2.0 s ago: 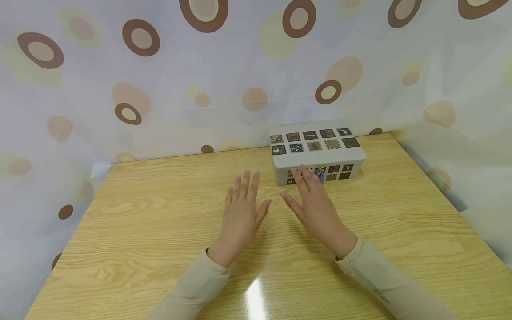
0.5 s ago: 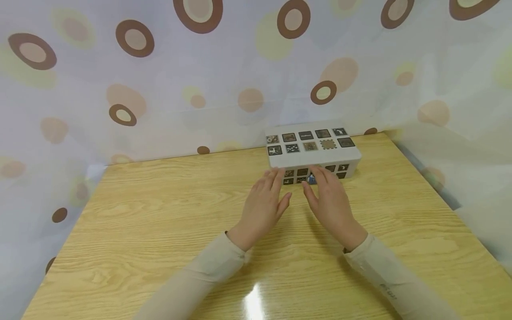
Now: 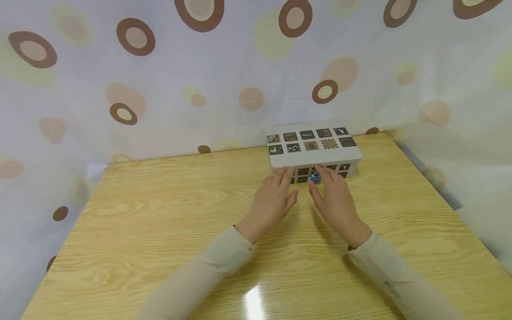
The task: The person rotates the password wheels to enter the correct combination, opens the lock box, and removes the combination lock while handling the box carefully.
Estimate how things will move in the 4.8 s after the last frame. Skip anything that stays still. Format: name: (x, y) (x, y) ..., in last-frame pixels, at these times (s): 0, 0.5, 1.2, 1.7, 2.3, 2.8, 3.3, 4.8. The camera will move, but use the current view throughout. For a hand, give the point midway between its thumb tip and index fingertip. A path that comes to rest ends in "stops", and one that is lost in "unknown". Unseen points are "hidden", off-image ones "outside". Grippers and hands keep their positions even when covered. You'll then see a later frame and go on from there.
left hand: (300, 178) (305, 177) (310, 177) (313, 176) (315, 179) (316, 180) (318, 181) (320, 183)
right hand: (316, 173) (320, 175) (326, 176) (326, 175) (326, 175) (326, 175) (327, 176) (322, 178)

